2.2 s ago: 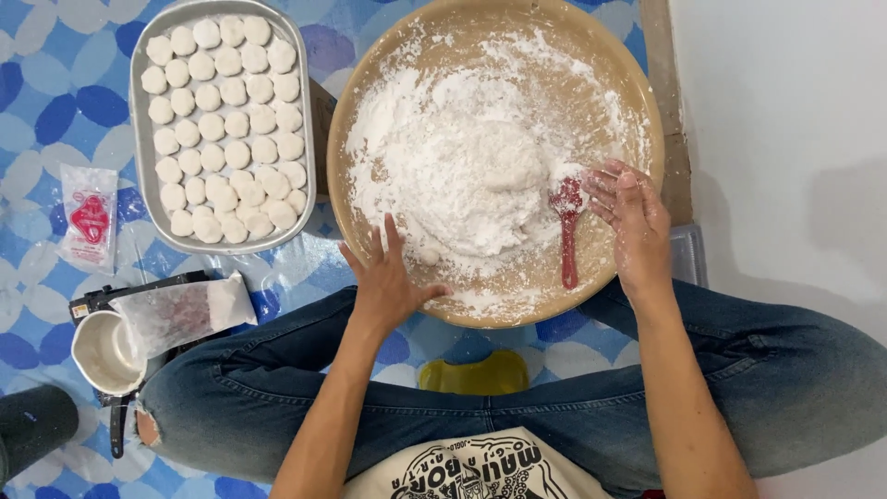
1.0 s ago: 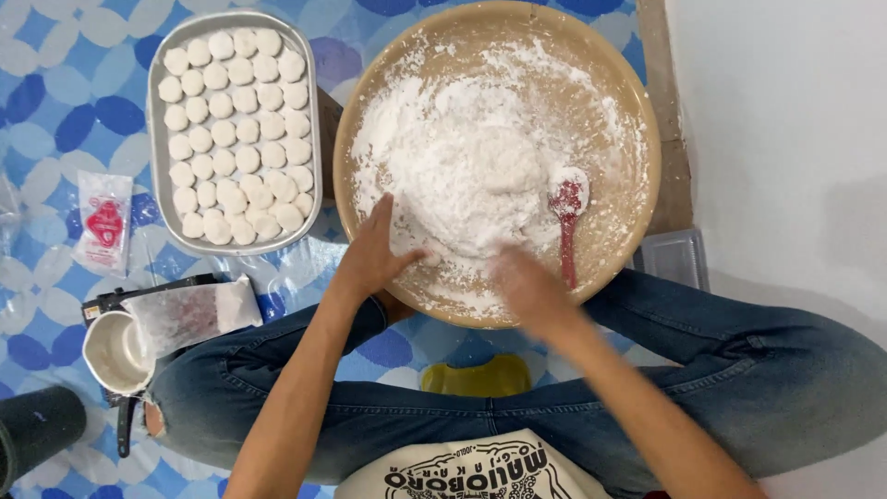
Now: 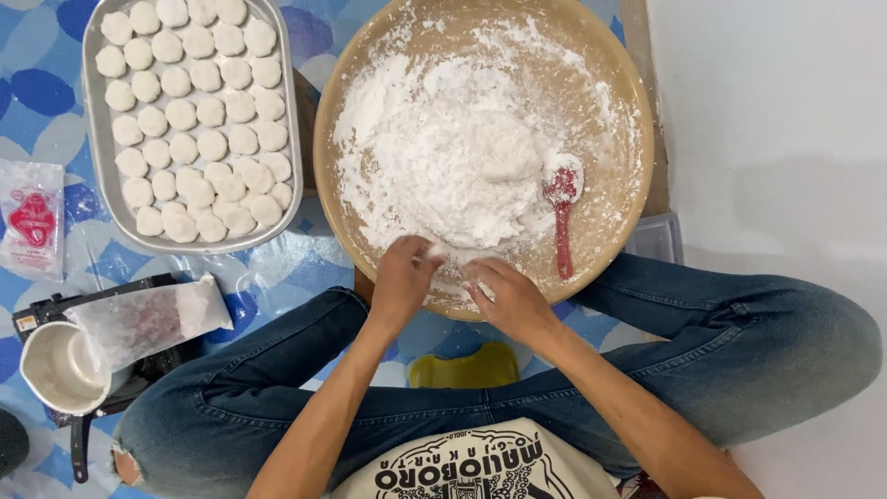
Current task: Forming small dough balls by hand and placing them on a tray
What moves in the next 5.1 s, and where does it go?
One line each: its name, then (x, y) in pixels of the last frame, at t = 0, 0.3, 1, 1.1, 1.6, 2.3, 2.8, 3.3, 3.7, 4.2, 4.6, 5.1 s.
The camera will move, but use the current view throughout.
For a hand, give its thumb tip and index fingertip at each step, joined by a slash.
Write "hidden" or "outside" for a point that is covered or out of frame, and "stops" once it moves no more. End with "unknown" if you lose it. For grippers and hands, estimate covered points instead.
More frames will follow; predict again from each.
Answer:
small white dough ball: (435, 254) (446, 247) (477, 250) (477, 249) (471, 258) (471, 257) hidden hidden hidden (507, 247) (506, 260) (505, 274)
left hand: (441, 260)/(431, 246) (431, 241)/(447, 235) (472, 256)/(467, 227) (468, 250)/(471, 234) (458, 233)/(474, 239) (457, 235)/(482, 227) (425, 234)/(434, 240) (476, 246)/(503, 231) (448, 226)/(467, 202) (488, 241)/(478, 229) (446, 228)/(451, 228) (410, 212)/(426, 203)
right hand: (470, 288)/(464, 268) (453, 287)/(449, 250) (479, 266)/(486, 227) (486, 262)/(493, 223) (473, 288)/(476, 234) (476, 278)/(470, 255) (531, 243)/(523, 235) (442, 287)/(429, 219) (427, 313)/(428, 224) (526, 223)/(508, 219) (516, 270)/(519, 250) (527, 290)/(509, 261)

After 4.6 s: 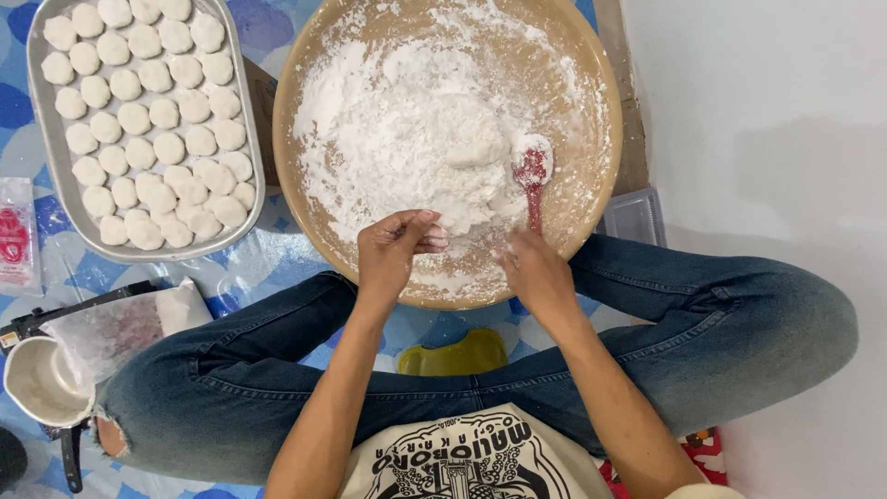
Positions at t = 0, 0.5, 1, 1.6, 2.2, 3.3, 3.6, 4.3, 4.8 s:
small white dough ball: (493, 245) (493, 260) hidden hidden (491, 263) (424, 264) (431, 266) (446, 272) (457, 275)
left hand: (430, 216)/(434, 216) (391, 202)/(407, 192) (487, 298)/(480, 271) (487, 311)/(460, 269) (431, 281)/(421, 252) (425, 316)/(431, 278) (422, 320)/(431, 273) (427, 278)/(435, 250) (422, 278)/(436, 250)
right hand: (504, 255)/(506, 235) (516, 274)/(497, 246) (528, 253)/(511, 226) (522, 250)/(509, 225) (491, 290)/(489, 264) (437, 308)/(437, 284) (442, 310)/(446, 285) (473, 281)/(469, 274) (463, 302)/(466, 290)

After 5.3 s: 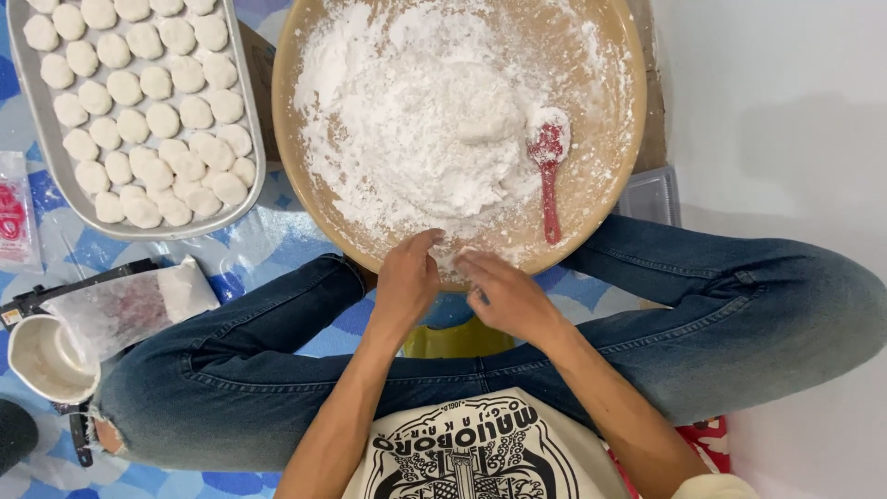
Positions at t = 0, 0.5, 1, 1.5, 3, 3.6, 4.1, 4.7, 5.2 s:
small white dough ball: (474, 252) (478, 248) (482, 244) hidden (469, 244) (451, 250) (460, 177) (465, 159) (474, 162)
left hand: (428, 262)/(443, 234) (435, 267)/(455, 232) (464, 278)/(478, 242) (452, 264)/(463, 250) (475, 243)/(478, 233) (468, 259)/(454, 203) (468, 203)/(429, 99) (465, 181)/(438, 120) (467, 177)/(460, 167)
right hand: (471, 285)/(460, 250) (481, 285)/(471, 255) (509, 263)/(494, 234) (490, 271)/(488, 242) (471, 260)/(472, 236) (458, 282)/(444, 221) (460, 191)/(456, 155) (476, 160)/(484, 126) (482, 158)/(490, 135)

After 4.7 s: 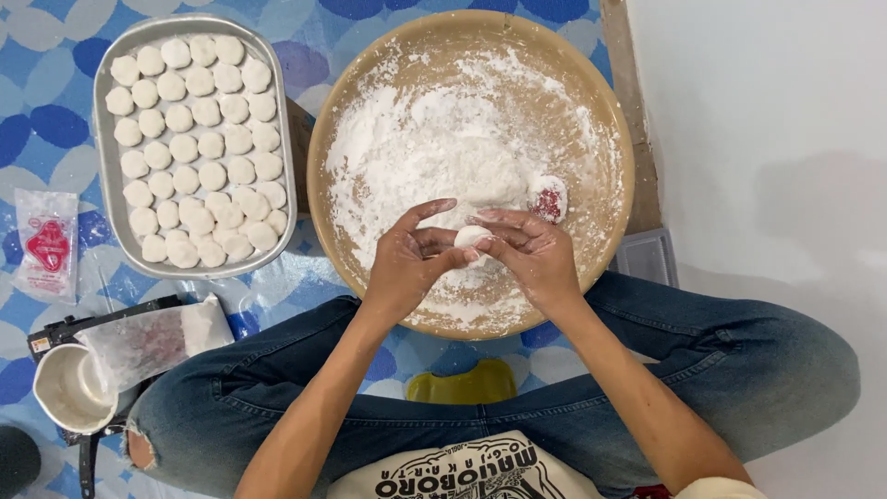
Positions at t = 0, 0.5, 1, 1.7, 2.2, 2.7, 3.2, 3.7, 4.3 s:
small white dough ball: (473, 241) (480, 244) (472, 249) (463, 251) (464, 243) (466, 244) (472, 252) (490, 223) (469, 236)
left hand: (472, 260)/(452, 209) (474, 256)/(469, 246) (478, 267)/(466, 231) (469, 250)/(469, 238) (476, 248)/(470, 226) (475, 252)/(468, 232) (488, 269)/(483, 234) (483, 224)/(487, 199) (459, 231)/(458, 210)
right hand: (482, 243)/(489, 216) (487, 242)/(494, 224) (485, 252)/(494, 221) (468, 267)/(461, 228) (474, 259)/(478, 232) (485, 245)/(480, 216) (494, 244)/(493, 207) (507, 243)/(516, 200) (483, 254)/(497, 215)

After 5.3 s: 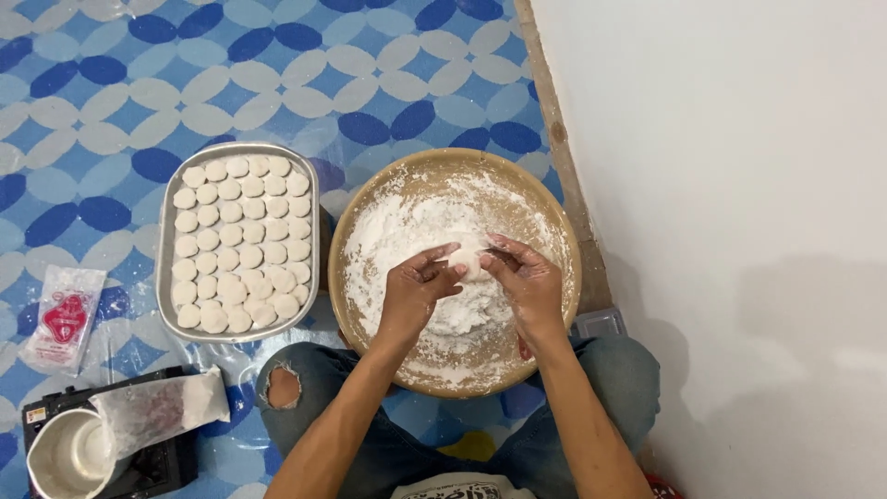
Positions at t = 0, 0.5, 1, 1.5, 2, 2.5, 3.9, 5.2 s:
small white dough ball: (468, 261) (462, 266) (459, 259) (457, 263) (453, 256) (452, 245) (226, 305) hidden
left hand: (463, 268)/(453, 251) (454, 269)/(450, 254) (451, 265)/(440, 248) (460, 269)/(451, 250) (441, 254)/(442, 240) (449, 261)/(434, 230) (220, 310)/(213, 303) (322, 261)/(322, 259)
right hand: (477, 265)/(489, 244) (468, 270)/(482, 247) (473, 263)/(480, 247) (470, 266)/(476, 249) (461, 274)/(472, 249) (462, 270)/(475, 243) (234, 304)/(236, 299) (491, 262)/(494, 250)

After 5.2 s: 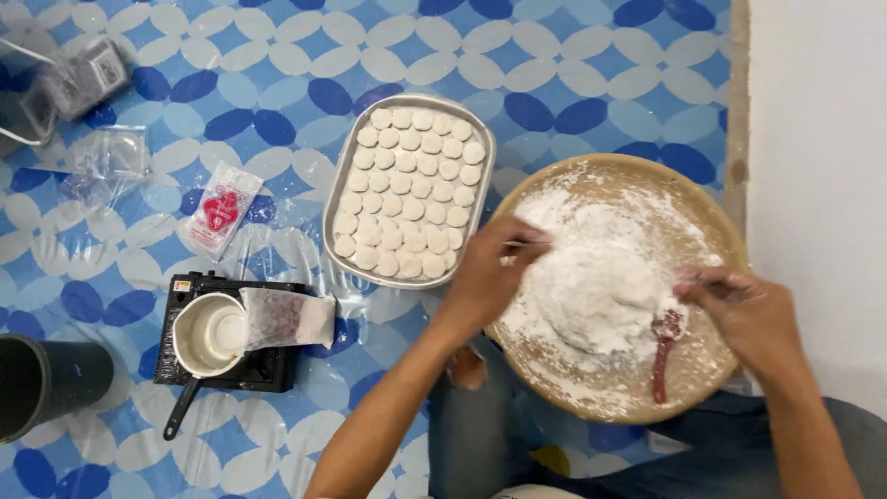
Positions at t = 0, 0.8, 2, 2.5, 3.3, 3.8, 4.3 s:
left hand: (542, 245)/(540, 242) (705, 307)/(704, 305) (646, 301)/(638, 301) (614, 303)/(615, 309) (641, 279)/(630, 282) (636, 277)/(627, 284) (628, 279)/(625, 286)
right hand: (679, 294)/(683, 283) (709, 307)/(704, 282) (660, 316)/(658, 307) (643, 316)/(646, 305) (651, 294)/(649, 295) (659, 302)/(657, 301) (663, 295)/(659, 289)

